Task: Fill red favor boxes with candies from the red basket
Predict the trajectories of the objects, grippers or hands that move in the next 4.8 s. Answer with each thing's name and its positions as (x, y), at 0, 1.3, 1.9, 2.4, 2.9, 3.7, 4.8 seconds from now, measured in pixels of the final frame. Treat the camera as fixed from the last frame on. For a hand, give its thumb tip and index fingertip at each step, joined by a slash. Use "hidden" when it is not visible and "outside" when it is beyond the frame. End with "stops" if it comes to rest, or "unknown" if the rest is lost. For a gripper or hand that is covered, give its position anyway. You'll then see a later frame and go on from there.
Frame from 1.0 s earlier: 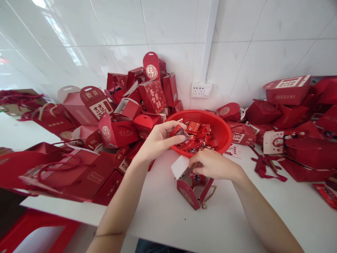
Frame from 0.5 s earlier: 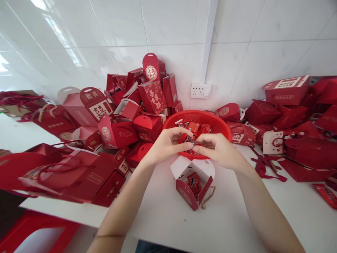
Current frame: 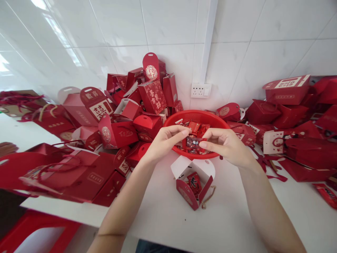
small dark-wrapped candy: (193, 142) (200, 138) (199, 165) hidden hidden hidden hidden
left hand: (190, 132)/(191, 133) (196, 138)/(196, 134) (188, 148)/(188, 149) (182, 160)/(180, 164) (185, 159)/(182, 165) (189, 131)/(186, 128) (197, 128)/(194, 128)
right hand: (198, 143)/(205, 147) (203, 135)/(206, 137) (201, 160)/(200, 165) (204, 155)/(203, 157) (207, 138)/(206, 139) (208, 130)/(208, 130) (196, 135)/(196, 133)

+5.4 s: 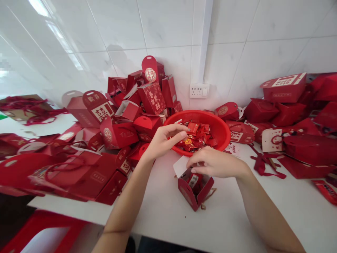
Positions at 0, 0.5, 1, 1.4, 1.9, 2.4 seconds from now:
red favor box with tan cord: (195, 188) (194, 188) (199, 195) (197, 193) (198, 192) (193, 186)
left hand: (188, 133)/(188, 131) (184, 172)/(185, 166) (189, 209)/(195, 189) (193, 195)/(187, 188) (197, 194)/(194, 178) (192, 185)/(191, 175)
right hand: (195, 169)/(188, 175) (204, 190)/(202, 175) (205, 181)/(205, 173) (202, 180)/(195, 169) (207, 187)/(200, 181) (205, 181)/(200, 167)

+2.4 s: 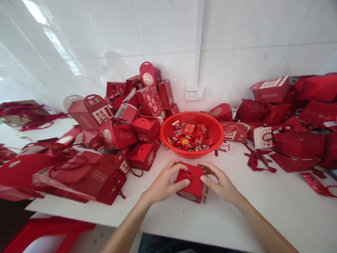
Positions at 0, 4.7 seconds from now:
left hand: (189, 180)/(188, 172) (121, 52)/(118, 43)
right hand: (201, 176)/(196, 164) (217, 165)/(213, 153)

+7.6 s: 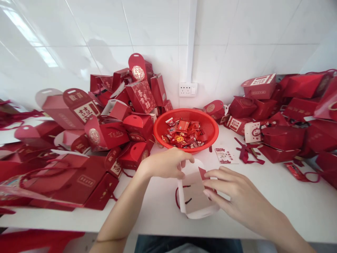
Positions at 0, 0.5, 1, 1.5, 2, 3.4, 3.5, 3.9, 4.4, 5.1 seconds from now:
red favor box with dark red cord handles: (196, 191) (197, 188) (197, 188) (198, 187) (188, 176) (184, 173) stops
left hand: (182, 177)/(193, 164) (181, 181)/(192, 162) (180, 183)/(188, 165) (180, 185)/(184, 164) (174, 171)/(178, 156) (171, 167)/(172, 156) (171, 166)/(171, 157) (169, 148)/(169, 145) (185, 149)/(187, 139) (188, 125)/(188, 119)
right hand: (208, 187)/(203, 190) (214, 187)/(206, 176) (216, 177)/(214, 170) (212, 171)/(206, 163) (204, 167)/(200, 160) (201, 159)/(200, 152) (202, 159)/(202, 149) (196, 175)/(194, 155) (194, 123)/(194, 122) (194, 127)/(194, 119)

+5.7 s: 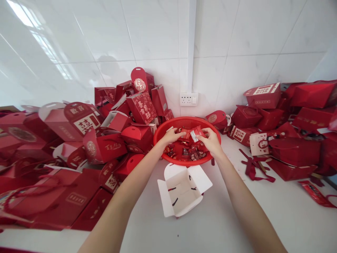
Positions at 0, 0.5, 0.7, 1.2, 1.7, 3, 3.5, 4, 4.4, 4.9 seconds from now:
red snack packet with round yellow logo: hidden hidden hidden (192, 143) (191, 151) (200, 126) (209, 124) (209, 126) stops
small yellow candy: hidden hidden hidden hidden hidden hidden hidden (193, 139) (192, 139) (187, 129)
left hand: (187, 134)/(183, 133) (190, 154)/(191, 150) (194, 160)/(195, 155) (187, 149)/(184, 148) (188, 147)/(190, 146) (181, 129)/(181, 130) (192, 134)/(191, 133) (186, 131)/(188, 132) (189, 142)/(189, 139) (188, 128)/(188, 131)
right hand: (196, 135)/(198, 131) (197, 137)/(199, 133) (192, 144)/(193, 143) (194, 148)/(193, 150) (192, 147)/(191, 148) (201, 129)/(206, 128) (207, 128)/(210, 128) (208, 125)/(209, 124) stops

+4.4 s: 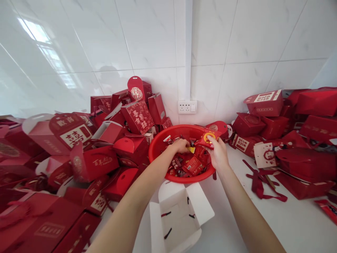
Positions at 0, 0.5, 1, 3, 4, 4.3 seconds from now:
small yellow candy: (192, 150) (186, 138) (190, 139) hidden (173, 157) (173, 159)
left hand: (189, 152)/(188, 150) (187, 137)/(187, 141) (194, 139)/(191, 140) (183, 147)/(180, 145) (180, 164)/(185, 160) (181, 166)/(184, 162)

